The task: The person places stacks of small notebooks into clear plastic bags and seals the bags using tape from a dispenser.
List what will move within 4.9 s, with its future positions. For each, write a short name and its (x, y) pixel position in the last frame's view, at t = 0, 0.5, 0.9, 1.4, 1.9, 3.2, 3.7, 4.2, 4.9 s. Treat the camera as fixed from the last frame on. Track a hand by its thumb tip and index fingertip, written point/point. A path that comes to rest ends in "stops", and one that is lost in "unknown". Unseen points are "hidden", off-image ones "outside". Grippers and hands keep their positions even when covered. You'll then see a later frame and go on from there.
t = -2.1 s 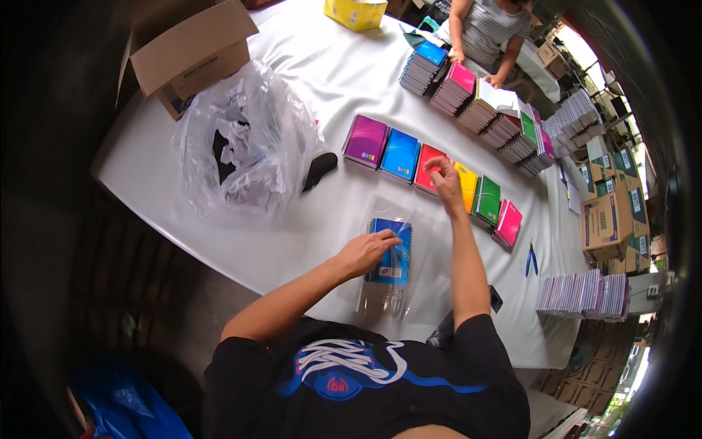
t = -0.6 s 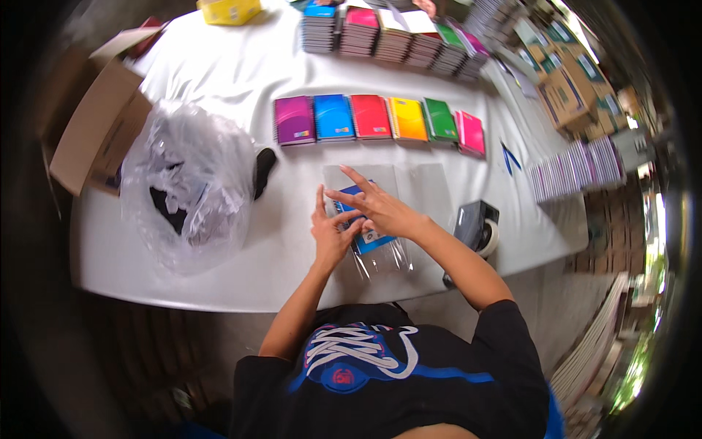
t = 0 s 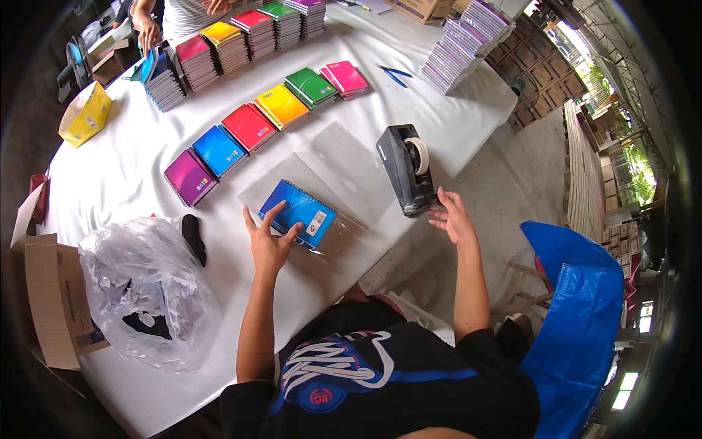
notebook stack in clear plastic bag: (298, 215) (298, 213) (297, 216) (299, 216) (300, 216) (312, 223) stops
left hand: (299, 224)/(280, 203) (302, 224)/(280, 203) (301, 228)/(280, 204) (306, 228)/(282, 200) (307, 231)/(281, 201) (336, 251)/(265, 233) (311, 265)/(317, 227) (314, 272)/(313, 216) (296, 271)/(314, 221)
right hand: (442, 188)/(436, 198) (440, 205)/(432, 211) (432, 231)/(426, 227) (290, 216)/(260, 174) (292, 220)/(258, 173) (325, 238)/(325, 176) (342, 241)/(327, 215) (334, 242)/(319, 222) (436, 194)/(429, 190)

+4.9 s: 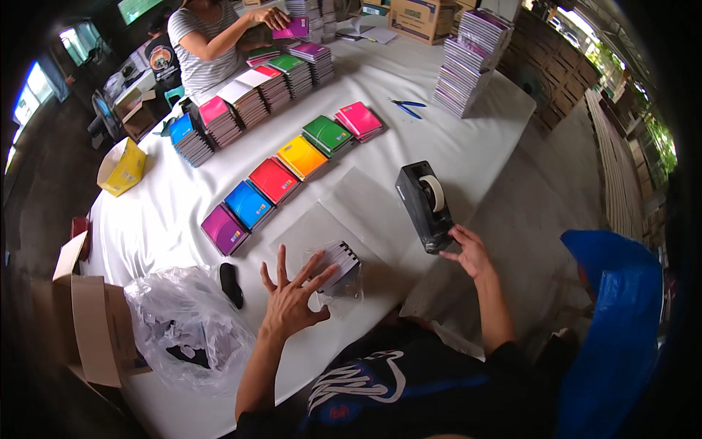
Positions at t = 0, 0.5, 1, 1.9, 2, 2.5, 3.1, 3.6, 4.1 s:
left hand: (323, 313)/(336, 269) (317, 320)/(341, 273) (327, 306)/(340, 274) (316, 258)/(318, 255) (315, 255)/(318, 251) (323, 258)/(319, 254) (332, 281)/(334, 263) (331, 280)/(337, 267) (334, 282)/(337, 269)
right hand: (458, 229)/(452, 225) (393, 255)/(378, 222) (364, 256)/(339, 223) (331, 264)/(325, 254) (332, 263)/(326, 253) (337, 254)/(334, 249) (376, 264)/(364, 261) (460, 216)/(454, 224) (473, 246)/(473, 246)

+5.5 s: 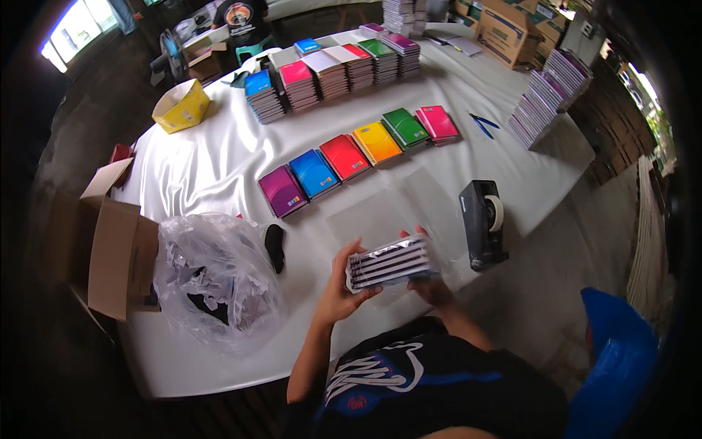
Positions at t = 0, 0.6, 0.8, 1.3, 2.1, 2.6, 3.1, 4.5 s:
left hand: (383, 289)/(363, 237) (396, 299)/(390, 283) (404, 302)/(385, 285) (387, 319)/(372, 278) (372, 297)/(395, 265) (361, 301)/(401, 264) (357, 303)/(401, 266) (389, 256)/(378, 241)
right hand: (400, 287)/(403, 241) (420, 282)/(422, 256) (420, 274)/(418, 255) (419, 289)/(410, 262) (395, 216)/(395, 215) (500, 248)/(496, 255) (499, 269)/(501, 264) (390, 251)/(388, 225)

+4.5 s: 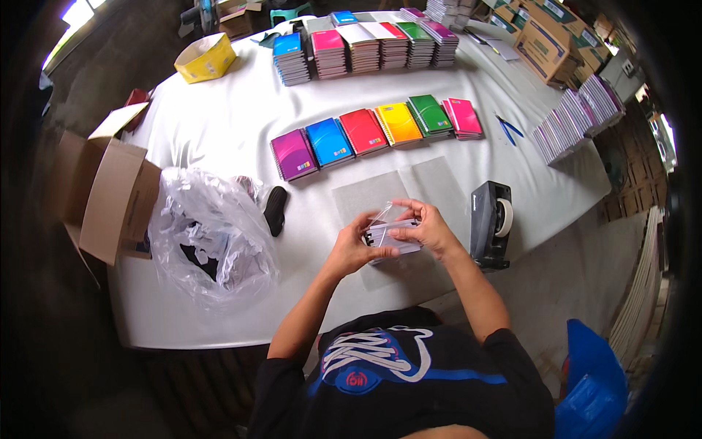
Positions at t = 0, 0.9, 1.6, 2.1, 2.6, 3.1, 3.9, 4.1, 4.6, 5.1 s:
notebook stack in clear plastic bag: (393, 236) (396, 240) (396, 239) (398, 239) (402, 245) (527, 190) (587, 99) (585, 102) hidden hidden
left hand: (391, 239)/(383, 221) (382, 255)/(392, 233) (384, 253)/(395, 245) (385, 257)/(388, 243) (390, 267)/(396, 232) (449, 242)/(467, 193) (406, 263)/(372, 240) (410, 261)/(379, 238) (344, 209)/(312, 193) (305, 165)/(278, 166)
right hand: (393, 234)/(396, 207) (417, 270)/(414, 267) (506, 281)/(497, 282) (459, 259)/(449, 267) (402, 262)/(399, 275) (554, 208)/(550, 175) (591, 114)/(589, 104) (595, 120)/(593, 109) (571, 94)/(567, 83) (351, 169)/(335, 147)

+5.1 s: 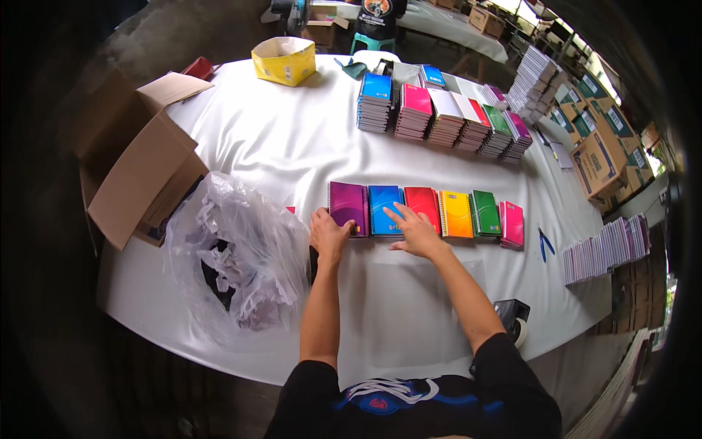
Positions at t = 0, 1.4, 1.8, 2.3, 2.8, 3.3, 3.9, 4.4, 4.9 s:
stack of assorted colored spiral notebooks: hidden (372, 245) (394, 205) (308, 247) (354, 272) (382, 270) (401, 261) (413, 253) (416, 255)
left hand: (353, 222)/(325, 211) (373, 247)/(368, 231) (372, 209)/(364, 191) (300, 244)/(297, 234) (309, 255)/(347, 252) (379, 258)/(377, 252) (403, 249)/(402, 244) (412, 242)/(411, 237) (419, 254)/(414, 243)
right hand: (397, 244)/(390, 216) (415, 231)/(419, 203) (395, 204)/(401, 192) (358, 214)/(367, 189) (389, 219)/(380, 207) (433, 234)/(430, 220) (461, 240)/(459, 227) (461, 237)/(457, 233) (466, 235)/(471, 223)

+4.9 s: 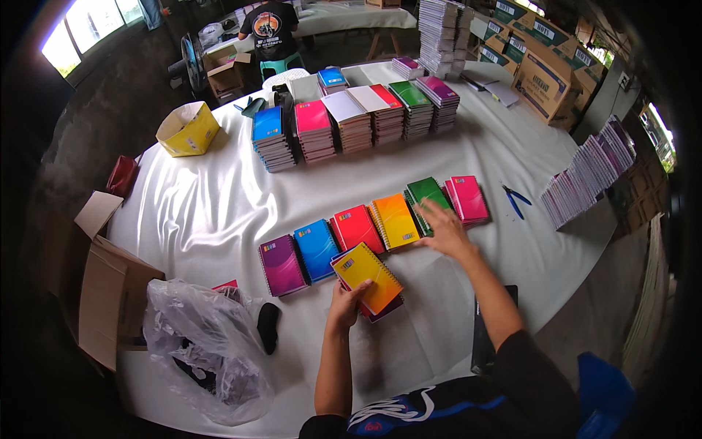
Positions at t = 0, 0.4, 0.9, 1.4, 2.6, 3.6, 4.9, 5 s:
stack of assorted colored spiral notebooks: (367, 281) (376, 274) (383, 277) (394, 281) (344, 316) (325, 346) (359, 297) (362, 300)
left hand: (368, 280)/(361, 269) (363, 267)/(371, 261) (369, 264)/(375, 260) (391, 279)/(386, 264) (305, 306)/(335, 295) (290, 343)/(314, 330) (377, 322)/(335, 276) (379, 323)/(337, 276)
right hand: (414, 238)/(415, 222) (397, 292)/(388, 282) (472, 225)/(467, 207) (420, 267)/(412, 244) (388, 249)/(374, 242) (320, 315)/(292, 325) (357, 316)/(361, 278) (358, 317)/(363, 279)

